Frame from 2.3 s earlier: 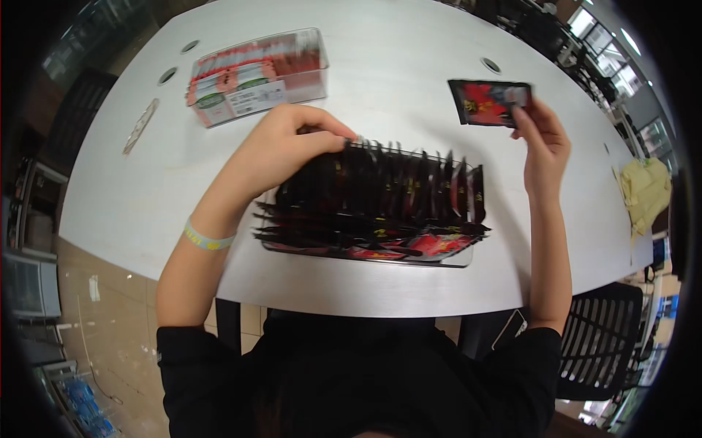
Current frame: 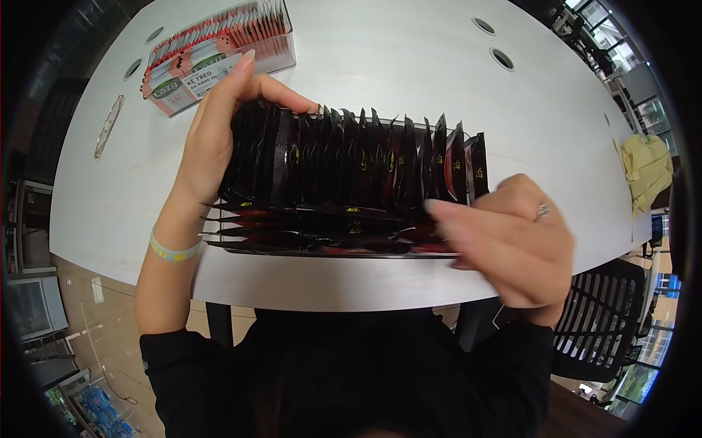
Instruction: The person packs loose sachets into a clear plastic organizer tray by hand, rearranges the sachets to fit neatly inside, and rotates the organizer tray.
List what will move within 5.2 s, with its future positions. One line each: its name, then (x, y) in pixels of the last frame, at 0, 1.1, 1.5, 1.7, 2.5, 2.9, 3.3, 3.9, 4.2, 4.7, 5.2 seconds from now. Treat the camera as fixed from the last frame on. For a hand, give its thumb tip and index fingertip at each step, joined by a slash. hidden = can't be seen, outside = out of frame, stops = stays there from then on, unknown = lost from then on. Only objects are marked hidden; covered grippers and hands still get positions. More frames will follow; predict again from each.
clear plastic organizer tray of black sachets: (349, 186) (349, 186) (347, 183) (354, 185) (350, 194) (360, 194) stops
left hand: (239, 60)/(303, 108) (227, 52)/(307, 100) (226, 54)/(310, 106) (221, 60)/(307, 113) (215, 63)/(303, 114) (132, 113)/(255, 82) (348, 259)/(407, 185) (280, 296)/(292, 104) (296, 342)/(333, 125) (134, 347)/(312, 95) (284, 321)/(314, 145)
right hand: (472, 255)/(452, 224) (395, 321)/(383, 268) (360, 302)/(365, 235) (364, 286)/(363, 245) (389, 294)/(374, 289) (400, 332)/(404, 269) (424, 315)/(440, 160) (463, 275)/(488, 162) (453, 301)/(484, 205) (455, 296)/(494, 207) (455, 299)/(459, 185)

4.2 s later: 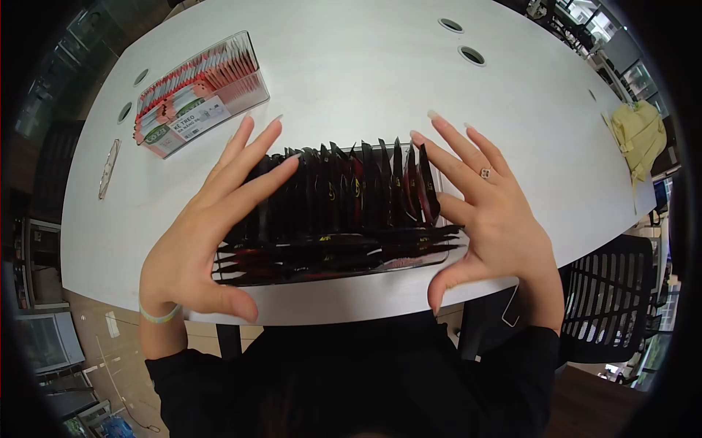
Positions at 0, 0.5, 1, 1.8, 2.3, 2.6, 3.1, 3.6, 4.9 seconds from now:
black and red coffee sachet: hidden hidden hidden hidden (436, 176) (426, 182) (467, 168) (548, 198) (480, 224)
left hand: (268, 343)/(288, 160) (142, 345)/(262, 140) (251, 323)/(276, 178) (190, 326)/(259, 189) (183, 319)/(241, 186) (182, 315)/(242, 186) (180, 316)/(262, 183) (158, 350)/(265, 183) (186, 327)/(290, 171)
right hand: (425, 303)/(449, 208) (426, 299)/(463, 207) (431, 301)/(425, 192) (454, 250)/(437, 175) (459, 187)/(453, 177) (457, 181)/(437, 179) (506, 146)/(506, 138) (550, 147)/(526, 113) (460, 170)/(444, 167)

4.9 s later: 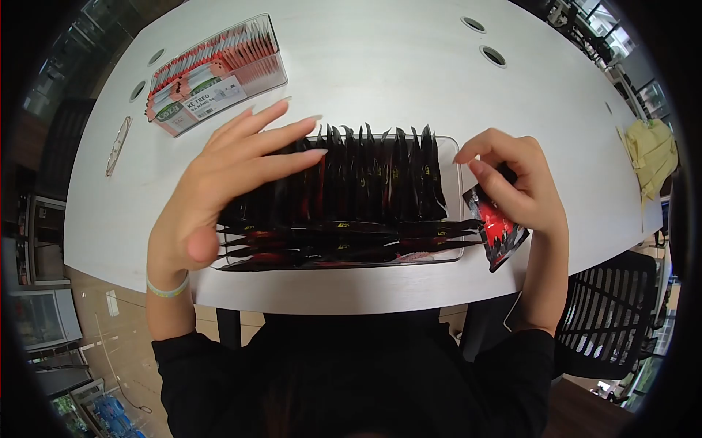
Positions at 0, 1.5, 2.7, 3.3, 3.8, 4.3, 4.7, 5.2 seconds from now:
black and red coffee sachet: (497, 222) (524, 163) (483, 137) (448, 157) (442, 185) (435, 209) (434, 202) (421, 184)
left hand: (185, 309)/(308, 152) (471, 248)/(413, 191) (431, 274)/(394, 187) (438, 268)/(420, 171) (443, 272)/(448, 177) (425, 279)/(424, 194) (444, 281)/(420, 186) (400, 212)/(408, 183)
right hand: (481, 166)/(464, 162) (545, 100)/(529, 138) (496, 125)/(497, 91) (465, 154)/(440, 126) (457, 156)/(438, 145) (448, 152)/(429, 145) (444, 158)/(417, 143) (439, 161)/(414, 145)

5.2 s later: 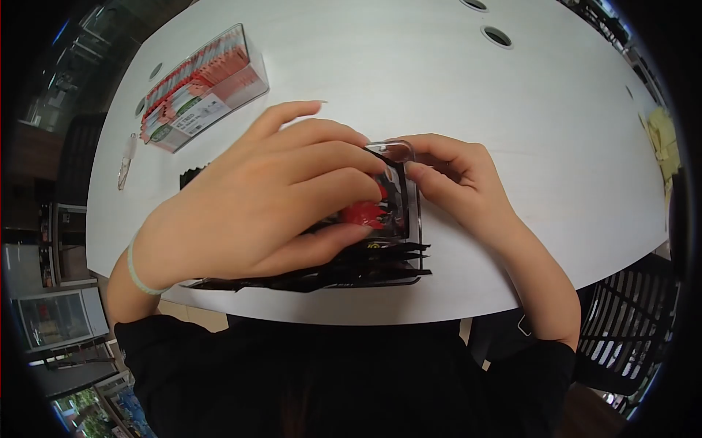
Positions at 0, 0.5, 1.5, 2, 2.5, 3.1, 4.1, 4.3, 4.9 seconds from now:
left hand: (347, 241)/(358, 207) (396, 297)/(380, 203) (285, 323)/(270, 218) (275, 284)/(250, 202) (257, 302)/(216, 202) (234, 282)/(210, 266) (247, 265)/(235, 266) (241, 268)/(233, 269) (333, 286)/(303, 262)
right hand: (413, 170)/(386, 152) (412, 172)/(393, 136) (439, 327)/(359, 206) (428, 356)/(323, 206) (360, 338)/(280, 199) (308, 329)/(249, 264) (292, 275)/(289, 268) (308, 276)/(303, 270) (389, 293)/(386, 236)

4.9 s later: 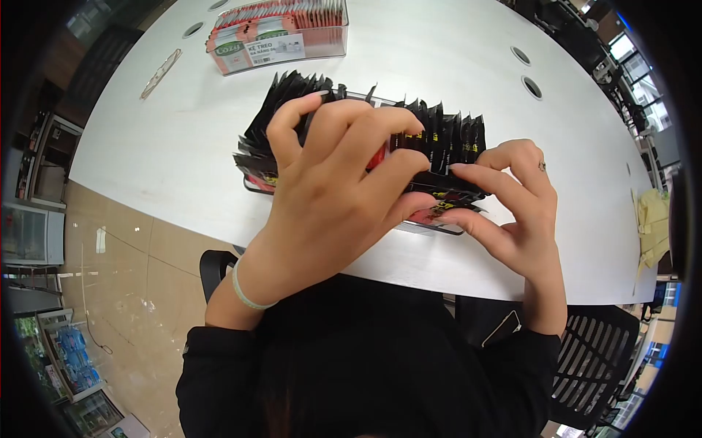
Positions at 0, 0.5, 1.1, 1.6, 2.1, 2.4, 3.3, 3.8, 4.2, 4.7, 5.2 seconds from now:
clear plastic organizer tray of black sachets: (364, 159) (364, 159) (364, 159) (364, 159) (364, 159) (364, 159) (384, 173) (379, 170) (373, 178) (373, 176) (382, 173)
left hand: (417, 202)/(408, 168) (417, 191)/(406, 188) (331, 174)/(307, 133) (282, 176)/(270, 150) (269, 170)/(265, 161) (235, 131)/(239, 124) (367, 13)/(389, 45) (386, 81)/(388, 53) (381, 78)/(390, 63) (351, 47)/(386, 39) (318, 31)/(371, 42)
right hand: (452, 225)/(468, 171) (458, 215)/(460, 188) (506, 199)/(507, 171) (387, 198)/(395, 167) (310, 175)/(324, 168) (340, 169)/(336, 142) (449, 309)/(470, 217) (410, 244)/(429, 138) (394, 262)/(395, 202) (376, 305)/(386, 199) (469, 225)/(472, 83)

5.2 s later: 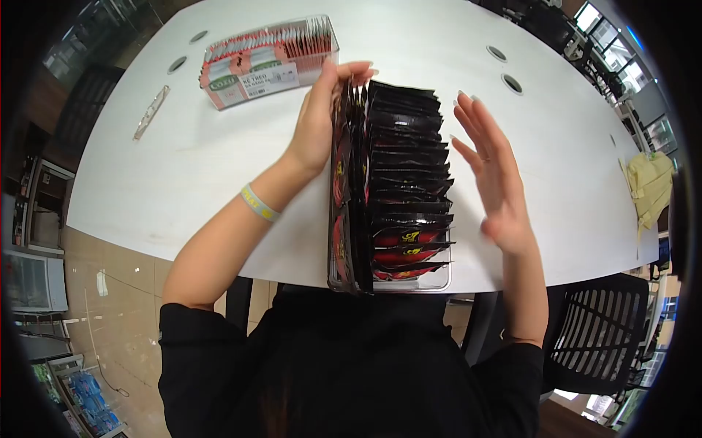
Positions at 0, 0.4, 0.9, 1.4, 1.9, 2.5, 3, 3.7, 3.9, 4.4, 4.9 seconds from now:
clear plastic organizer tray of black sachets: (391, 192) (386, 190) (347, 157) (328, 142) (293, 93) (290, 89) (283, 112) (305, 131) (304, 130) (279, 97) (278, 109)
left hand: (321, 63)/(367, 68) (316, 127)/(360, 108) (298, 194)/(240, 153) (208, 90)/(194, 93) (188, 81)/(205, 76) (183, 76)/(216, 60) (183, 137)/(193, 127) (372, 241)/(325, 176) (206, 206)/(189, 170) (167, 101)/(194, 103) (184, 108)/(225, 93)
right hand: (488, 232)/(470, 103) (475, 168)/(432, 123) (398, 64)/(352, 82) (465, 110)/(433, 97) (392, 21)/(359, 36) (344, 18)/(310, 35) (395, 45)/(375, 53) (414, 48)/(366, 59) (406, 62)/(363, 64) (362, 30)/(324, 43) (351, 40)/(310, 60)

